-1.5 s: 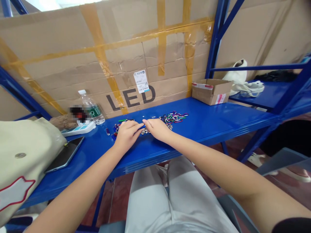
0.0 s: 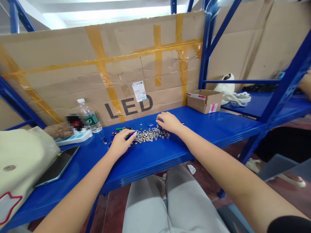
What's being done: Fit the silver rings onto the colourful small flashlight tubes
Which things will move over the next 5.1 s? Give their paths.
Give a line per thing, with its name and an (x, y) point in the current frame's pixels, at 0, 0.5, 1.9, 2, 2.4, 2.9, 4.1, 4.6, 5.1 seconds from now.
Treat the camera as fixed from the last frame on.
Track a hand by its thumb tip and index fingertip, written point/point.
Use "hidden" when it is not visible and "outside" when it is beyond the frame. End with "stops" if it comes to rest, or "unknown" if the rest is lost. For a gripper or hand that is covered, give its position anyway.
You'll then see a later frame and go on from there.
blue mini flashlight tube: (131, 135) (132, 136) (136, 123) (135, 123) (146, 119) (139, 120) (136, 125) (141, 125) (142, 124)
left hand: (137, 134)/(137, 133) (138, 136)/(139, 135) (140, 120)/(138, 127) (139, 121)/(138, 128) (78, 148)/(75, 155) (139, 119)/(139, 123) (141, 122)/(140, 127) (143, 125)/(144, 120) (142, 126)/(142, 118)
right hand: (156, 121)/(156, 122) (152, 126)/(152, 124) (142, 126)/(142, 124) (142, 126)/(143, 125) (144, 121)/(145, 123) (143, 121)/(145, 127) (143, 124)/(146, 126) stops

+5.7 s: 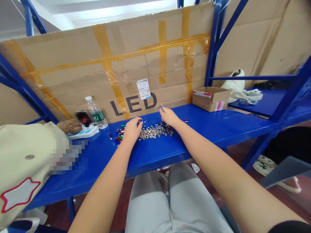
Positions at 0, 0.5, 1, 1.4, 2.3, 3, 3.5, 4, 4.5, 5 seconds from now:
blue mini flashlight tube: (161, 109) (153, 117) (152, 119) (153, 120) (154, 110) (156, 112) (154, 112) (153, 111) (149, 119) (149, 119)
purple mini flashlight tube: hidden hidden (129, 129) (134, 127) (141, 123) (142, 124) (142, 124) (142, 125) stops
left hand: (141, 122)/(143, 120) (132, 128)/(133, 129) (130, 133)/(132, 130) (134, 129)/(136, 127) (142, 125)/(143, 123) (143, 126)/(143, 124) (143, 127)/(143, 124) (143, 127)/(143, 125) (143, 128)/(144, 126) (141, 129)/(142, 127)
right hand: (160, 109)/(159, 114) (156, 112)/(157, 113) (155, 120)/(154, 121) (156, 121)/(155, 121) (153, 109)/(152, 109) (153, 111)/(154, 111) unknown

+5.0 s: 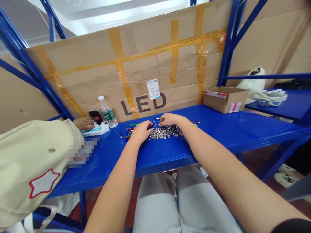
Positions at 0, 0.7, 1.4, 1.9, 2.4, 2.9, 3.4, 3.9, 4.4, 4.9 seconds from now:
right hand: (161, 126)/(161, 126) (161, 129)/(159, 129) (156, 122)/(152, 120) (156, 120)/(152, 118) (158, 119)/(155, 118) (163, 128)/(159, 128) (161, 129)/(160, 130) (155, 124)/(153, 124) (159, 124)/(155, 124) (159, 129)/(156, 130)

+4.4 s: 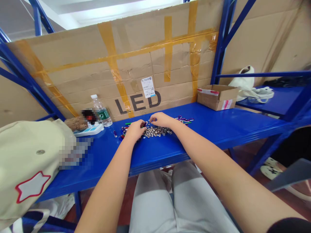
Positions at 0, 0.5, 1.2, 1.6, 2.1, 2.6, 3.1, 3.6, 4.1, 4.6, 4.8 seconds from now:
right hand: (154, 122)/(149, 123) (154, 127)/(150, 128) (154, 128)/(152, 129) (154, 128)/(152, 129) (156, 127)/(151, 128) (155, 128)/(151, 128) (159, 128)/(153, 129) (159, 128)/(153, 130) (159, 128)/(153, 129) (158, 128)/(155, 130) (156, 124)/(154, 126)

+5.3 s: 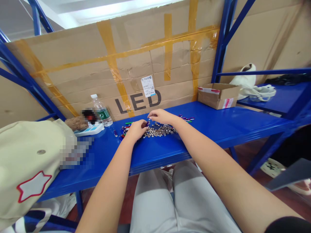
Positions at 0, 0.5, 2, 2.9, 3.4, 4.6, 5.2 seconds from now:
purple mini flashlight tube: (146, 124) (145, 124) (146, 121) (145, 120) (146, 119) (147, 121) (143, 117)
left hand: (147, 128)/(148, 125) (146, 127)/(147, 125) (149, 122)/(150, 122) (149, 119)/(149, 121) (151, 120)/(151, 118) (152, 120)/(152, 119) (146, 117)/(146, 116)
right hand: (151, 118)/(148, 119) (158, 121)/(155, 122) (155, 121)/(153, 122) (151, 117)/(155, 121) (151, 115)/(155, 120) (152, 114)/(156, 122) (171, 119)/(169, 121)

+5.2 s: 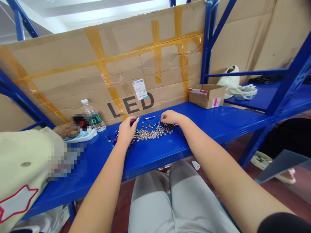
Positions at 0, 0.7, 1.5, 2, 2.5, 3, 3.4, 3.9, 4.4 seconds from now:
purple mini flashlight tube: (135, 120) (138, 123) (140, 123) (141, 124) (144, 124) (141, 122) (141, 123) (143, 126) (143, 124)
left hand: (138, 120)/(138, 119) (141, 122)/(141, 121) (142, 123)/(144, 122) (143, 124)/(145, 122) (148, 126)/(148, 124) (144, 122)/(146, 122) (143, 123)/(146, 121) (145, 128)/(146, 126) (146, 125)/(149, 120)
right hand: (163, 121)/(162, 123) (162, 128)/(166, 128) (172, 116)/(172, 116) (171, 117)/(174, 118) (153, 125)/(153, 124) (146, 124)/(146, 126) (146, 124)/(152, 130) (148, 124)/(152, 128) (149, 122)/(152, 128)

